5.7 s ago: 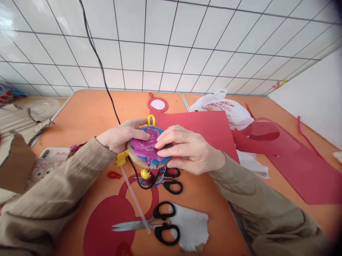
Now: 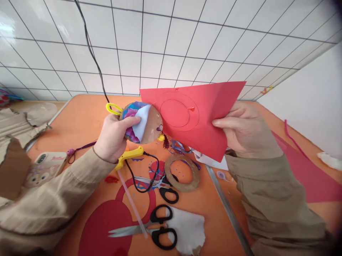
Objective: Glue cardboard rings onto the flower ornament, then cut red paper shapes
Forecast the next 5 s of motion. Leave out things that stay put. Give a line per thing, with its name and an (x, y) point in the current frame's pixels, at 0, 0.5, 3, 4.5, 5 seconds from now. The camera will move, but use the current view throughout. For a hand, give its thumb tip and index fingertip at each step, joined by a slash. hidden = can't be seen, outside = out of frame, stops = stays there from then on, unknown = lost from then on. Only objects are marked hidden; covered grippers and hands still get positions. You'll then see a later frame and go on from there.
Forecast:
round flower ornament with yellow loop: (141, 123) (133, 115) (104, 106) (123, 121) (63, 69)
red paper sheet with traced circles: (192, 116) (194, 110) (201, 104) stops
yellow hot glue gun: (126, 156) (126, 156) hidden (172, 162) (141, 137)
left hand: (143, 118)/(138, 117) (134, 111)/(130, 107) (105, 100)/(98, 94) (127, 117)/(124, 110) (53, 65)/(32, 72)
right hand: (210, 122)/(207, 113) (219, 109)/(220, 101) unknown

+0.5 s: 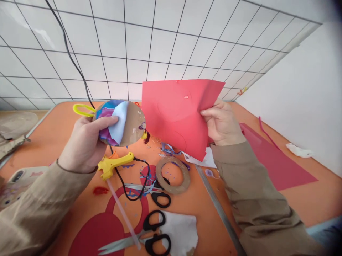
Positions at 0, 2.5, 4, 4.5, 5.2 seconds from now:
round flower ornament with yellow loop: (119, 123) (87, 116) (108, 129) (36, 82) (124, 140)
red paper sheet with traced circles: (179, 114) (185, 108) stops
yellow hot glue gun: (111, 164) hidden (159, 168) (130, 143) (105, 159)
left hand: (120, 118)/(115, 114) (88, 110)/(79, 104) (112, 125)/(109, 119) (25, 78)/outside (130, 132)/(127, 126)

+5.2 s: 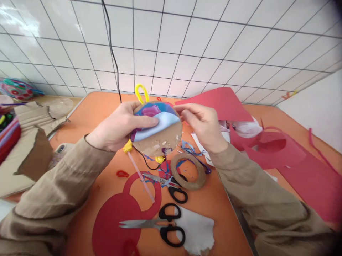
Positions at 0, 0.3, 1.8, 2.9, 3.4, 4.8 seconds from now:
round flower ornament with yellow loop: (156, 129) (163, 140) (170, 130) (154, 99) (150, 96) (165, 117)
brown cardboard ring: (188, 171) (188, 171) (188, 171) hidden (208, 141) (176, 120)
left hand: (163, 122)/(160, 116) (172, 117)/(161, 130) (175, 116)/(170, 123) (145, 96)/(154, 102) (141, 91)/(152, 89) (156, 117)/(163, 114)
right hand: (180, 111)/(171, 112) (190, 129)/(179, 121) (171, 138)/(173, 123) unknown

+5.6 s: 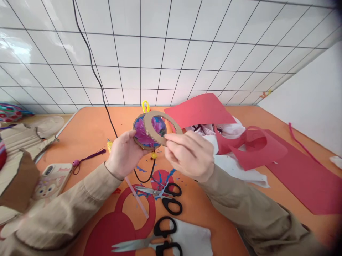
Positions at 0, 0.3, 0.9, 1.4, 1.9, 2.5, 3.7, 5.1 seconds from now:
round flower ornament with yellow loop: (148, 131) (154, 131) (155, 133) (155, 133) (158, 139) (158, 145) (154, 147) (135, 126)
brown cardboard ring: (163, 128) (157, 132) (156, 134) (156, 134) (158, 138) (157, 145) (163, 141) (187, 126)
left hand: (137, 131)/(149, 127) (140, 131)/(153, 129) (135, 124)/(156, 124) (147, 130)/(156, 129) (147, 131)/(156, 130) (151, 133)/(157, 133) (146, 132)/(153, 136) (131, 123)/(135, 115)
right hand: (169, 143)/(167, 150) (158, 148)/(157, 153) (157, 149)/(156, 154) (153, 153)/(154, 154) (170, 129)/(169, 124) (167, 133)/(167, 137) (174, 129)/(171, 128) (166, 133)/(169, 139)

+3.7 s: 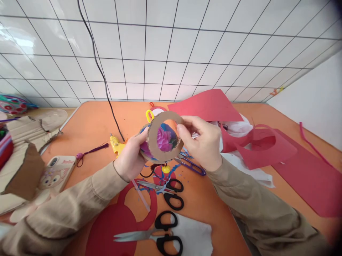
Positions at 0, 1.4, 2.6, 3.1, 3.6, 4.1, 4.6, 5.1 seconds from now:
round flower ornament with yellow loop: (158, 142) (138, 120) (90, 184) stops
brown cardboard ring: (167, 136) (193, 121) (163, 156) (149, 114) (136, 104) (144, 119) (161, 131) (163, 133)
yellow hot glue gun: (116, 146) (116, 146) hidden (120, 151) (128, 136) (217, 114) (209, 140) (202, 143)
left hand: (149, 126)/(157, 131) (134, 117)/(138, 110) (139, 150)/(138, 154) (117, 108)/(116, 120) (100, 99)/(108, 106) (128, 116)/(133, 122) (147, 129)/(153, 136) (152, 133)/(156, 136)
right hand: (179, 124)/(176, 123) (170, 128)/(173, 134) (150, 167)/(147, 172) (135, 152)/(130, 150) (142, 134)/(130, 130) (198, 120)/(193, 119) (186, 146)/(187, 151) (179, 150)/(187, 155)

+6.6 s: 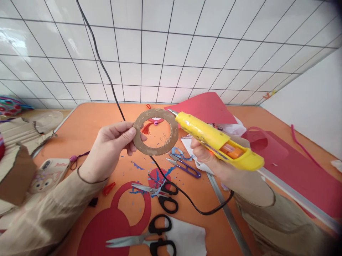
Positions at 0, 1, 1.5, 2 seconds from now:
brown cardboard ring: (156, 132) (150, 127) (151, 128) (149, 126)
yellow hot glue gun: (216, 139) (205, 139) stops
left hand: (138, 130)/(144, 135) (133, 128)/(139, 127) (134, 129)/(142, 129) (132, 127)/(140, 125)

